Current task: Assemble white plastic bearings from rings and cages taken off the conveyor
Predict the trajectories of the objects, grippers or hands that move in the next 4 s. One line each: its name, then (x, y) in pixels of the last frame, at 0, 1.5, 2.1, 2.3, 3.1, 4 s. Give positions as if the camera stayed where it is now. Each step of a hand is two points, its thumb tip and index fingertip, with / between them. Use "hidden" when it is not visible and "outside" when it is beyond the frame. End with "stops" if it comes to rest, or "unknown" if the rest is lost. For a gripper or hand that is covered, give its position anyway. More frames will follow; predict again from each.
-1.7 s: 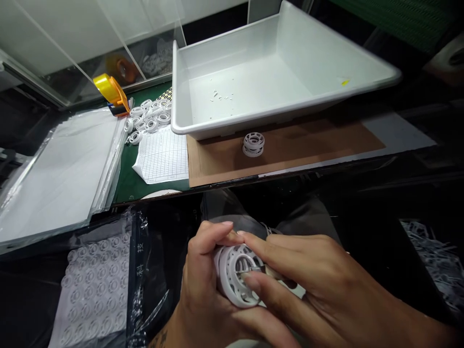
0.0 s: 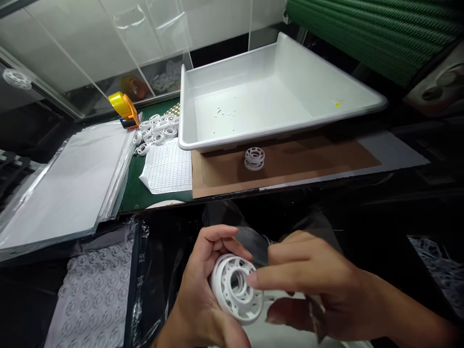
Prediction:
metal craft knife: (315, 314) hidden (267, 162) (266, 159) (247, 305) (281, 247)
small white plastic bearing rings: (239, 283) hidden (251, 156) (255, 156) (223, 168) (223, 168)
large white plastic bearing ring: (238, 288) (163, 278) (189, 257) (182, 265) (186, 274) (239, 227)
large white plastic bearing ring: (231, 291) (160, 293) (190, 270) (182, 279) (182, 291) (178, 285)
left hand: (239, 309)/(232, 234) (123, 288)/(174, 210) (148, 240)/(200, 208) (132, 246)/(193, 211) (117, 260)/(195, 213) (108, 250)/(189, 205)

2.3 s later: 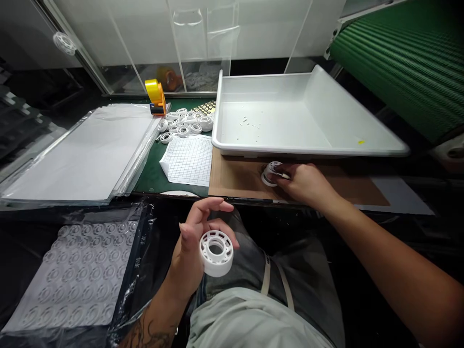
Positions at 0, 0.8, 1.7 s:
metal craft knife: (284, 174) (282, 294) (320, 250)
large white plastic bearing ring: (216, 248) (226, 256) (276, 226)
large white plastic bearing ring: (216, 261) (227, 268) (223, 263)
right hand: (270, 174)/(271, 171) (249, 287)/(232, 266) (279, 245)/(270, 241)

